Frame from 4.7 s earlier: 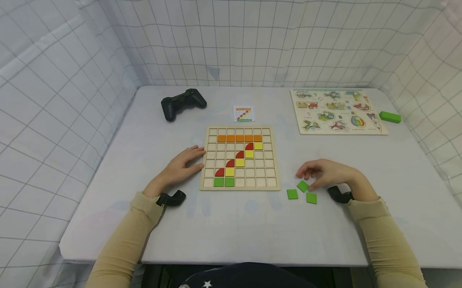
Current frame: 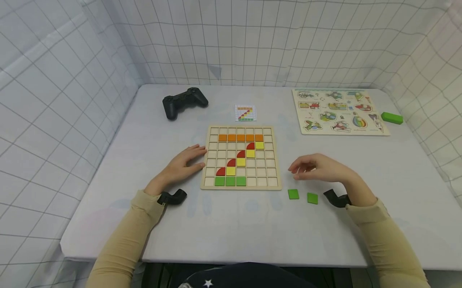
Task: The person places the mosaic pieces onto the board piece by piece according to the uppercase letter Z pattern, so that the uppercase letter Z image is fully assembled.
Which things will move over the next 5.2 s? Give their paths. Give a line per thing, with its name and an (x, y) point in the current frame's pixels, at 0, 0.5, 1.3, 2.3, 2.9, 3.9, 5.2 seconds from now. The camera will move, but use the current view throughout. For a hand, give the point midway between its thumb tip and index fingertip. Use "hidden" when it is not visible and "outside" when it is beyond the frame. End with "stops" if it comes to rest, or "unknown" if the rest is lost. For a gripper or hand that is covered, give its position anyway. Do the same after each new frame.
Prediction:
green square mosaic tile: (293, 194) (293, 194) (293, 194) (296, 196) (269, 178) (252, 181) (251, 181)
right hand: (285, 174) (285, 186) (284, 190) (289, 197) (265, 177) (245, 178) (295, 176)

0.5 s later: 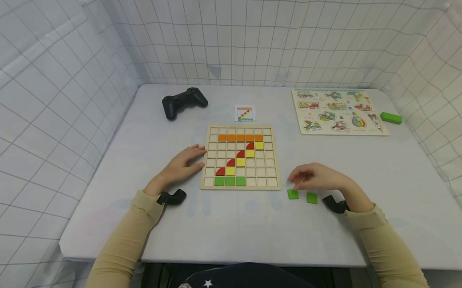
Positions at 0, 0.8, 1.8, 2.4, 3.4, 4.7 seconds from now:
green square mosaic tile: (293, 194) (293, 194) (295, 196) (269, 178) (251, 181) (251, 181)
right hand: (285, 185) (284, 190) (288, 197) (264, 177) (244, 178) (295, 176)

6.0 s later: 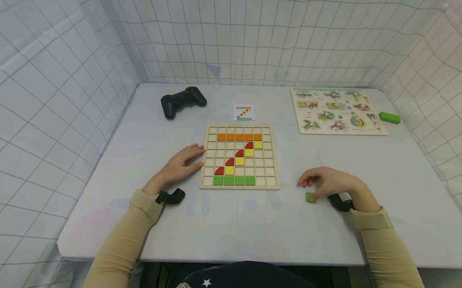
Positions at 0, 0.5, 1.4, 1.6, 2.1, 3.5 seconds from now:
green square mosaic tile: (310, 198) (310, 197) (305, 188) (302, 183) (295, 181) (261, 181)
right hand: (296, 193) (296, 194) (296, 188) (293, 185) (287, 183) (253, 179)

